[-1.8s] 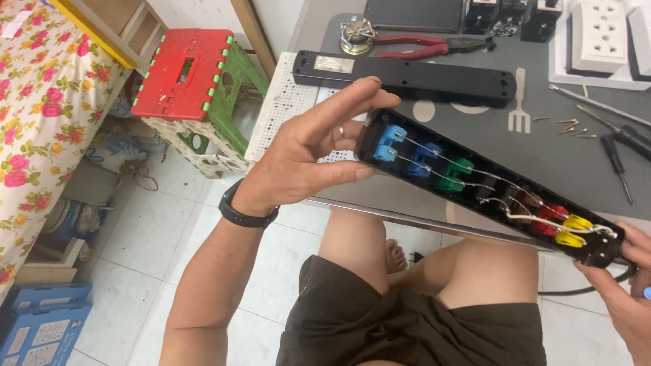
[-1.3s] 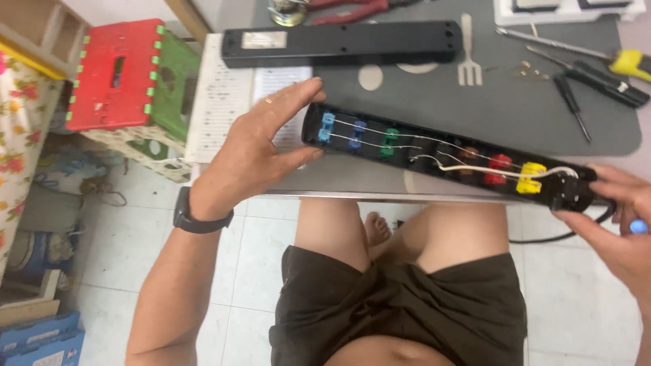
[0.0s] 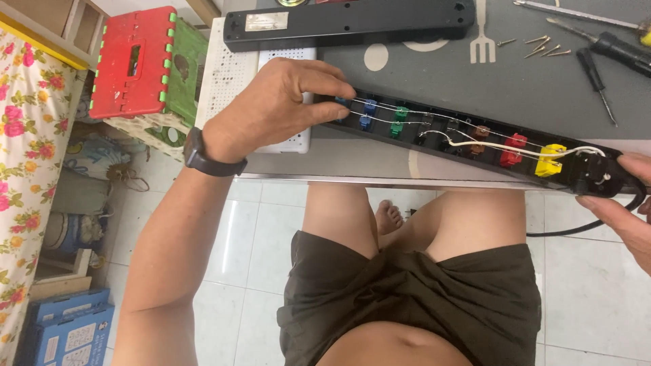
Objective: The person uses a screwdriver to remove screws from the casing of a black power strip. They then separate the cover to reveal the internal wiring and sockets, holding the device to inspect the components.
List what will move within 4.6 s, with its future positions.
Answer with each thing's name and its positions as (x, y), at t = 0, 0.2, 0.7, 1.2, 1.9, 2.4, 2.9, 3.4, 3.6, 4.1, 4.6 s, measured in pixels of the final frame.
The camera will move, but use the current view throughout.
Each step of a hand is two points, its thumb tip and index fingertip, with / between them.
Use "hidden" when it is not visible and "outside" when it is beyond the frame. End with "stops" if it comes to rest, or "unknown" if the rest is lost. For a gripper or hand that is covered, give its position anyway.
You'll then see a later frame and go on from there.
left hand: (345, 112)/(356, 100) (348, 114)/(357, 100) (350, 115)/(360, 99) (354, 107)/(348, 115) (361, 114)/(367, 115) (362, 114)/(370, 114) (371, 100)/(369, 113) (398, 102)/(398, 111) (399, 98)/(392, 122) (400, 125)/(403, 127) (421, 112)/(430, 106)

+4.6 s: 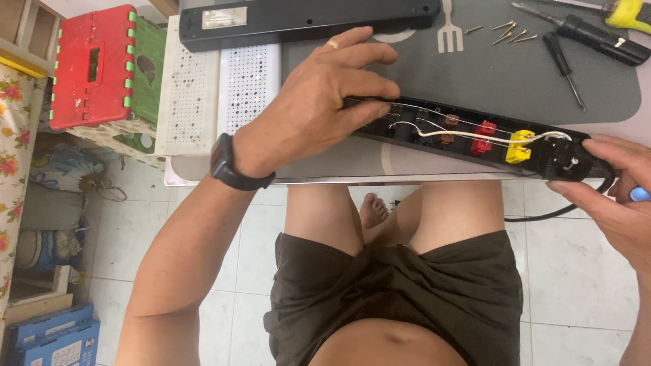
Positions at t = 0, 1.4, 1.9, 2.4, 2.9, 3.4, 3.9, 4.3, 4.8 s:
open black power strip with colored sockets: (427, 124) (432, 126) (434, 124) (433, 124) (433, 126) (432, 117) (436, 113) (441, 112) (441, 105)
small screwdriver with blue cap: (639, 194) (641, 195) (642, 194) (643, 194) (645, 193) outside outside outside outside
left hand: (387, 106)/(396, 100) (327, 58)/(337, 48) (295, 107)/(302, 91) (297, 103)/(304, 102) (308, 86)/(314, 89) (333, 132)/(360, 69) (387, 134)/(400, 59) (395, 116)/(401, 74) (369, 118)/(404, 52)
right hand: (559, 184)/(591, 141) (558, 181)/(588, 146) (564, 183)/(591, 136) (564, 186)/(591, 139) (562, 180)/(595, 143) (569, 166)/(593, 135) (582, 155)/(595, 129) (583, 156)/(599, 126) (593, 146)/(599, 118)

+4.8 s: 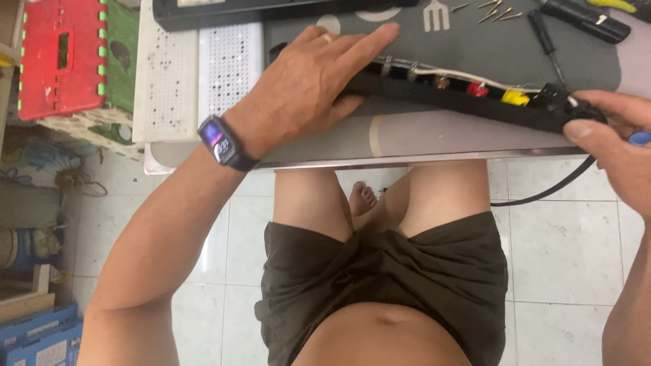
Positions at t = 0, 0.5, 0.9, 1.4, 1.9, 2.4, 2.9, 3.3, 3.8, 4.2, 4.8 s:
open black power strip with colored sockets: (425, 85) (425, 80) (425, 84) (423, 86) (423, 84) (433, 78) (430, 73) stops
small screwdriver with blue cap: (639, 139) (641, 137) (639, 143) (634, 147) (634, 145) (631, 164) (627, 173) stops
left hand: (353, 99)/(388, 27) (374, 93)/(384, 52) (380, 90)/(384, 52) (375, 98)/(376, 50) (382, 95)/(401, 30) (367, 94)/(401, 20) (381, 88)/(400, 19) (402, 107)/(411, 20) (400, 91)/(431, 11) (378, 104)/(378, 20) (379, 80)/(367, 54)
right hand: (572, 124)/(577, 96) (575, 120)/(580, 93) (568, 123)/(579, 97) (562, 127)/(579, 99) (562, 127)/(576, 98) (582, 111)/(583, 87) (593, 97)/(586, 82) (593, 98)/(585, 83) (587, 102)/(585, 83) stops

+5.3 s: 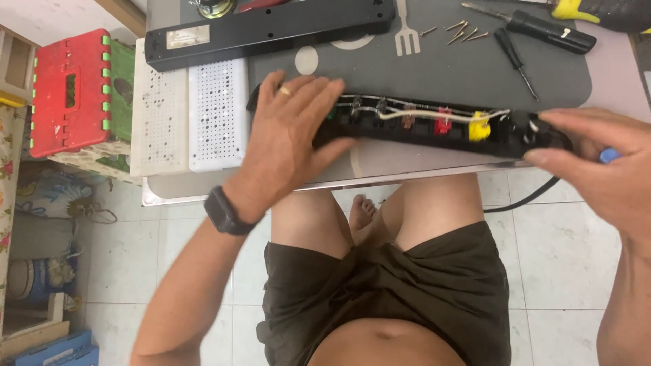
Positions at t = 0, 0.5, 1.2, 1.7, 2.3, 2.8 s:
small screwdriver with blue cap: (608, 156) (598, 171) (605, 173) (619, 161) (602, 182) (587, 145)
left hand: (359, 140)/(342, 84) (370, 143)/(348, 95) (374, 143)/(348, 97) (369, 146)/(350, 95) (365, 133)/(350, 73) (371, 131)/(350, 73)
right hand: (530, 144)/(547, 109) (520, 157)/(539, 129) (525, 158)/(548, 126) (550, 160)/(549, 154) (539, 161)/(533, 150) (522, 158)/(514, 157)

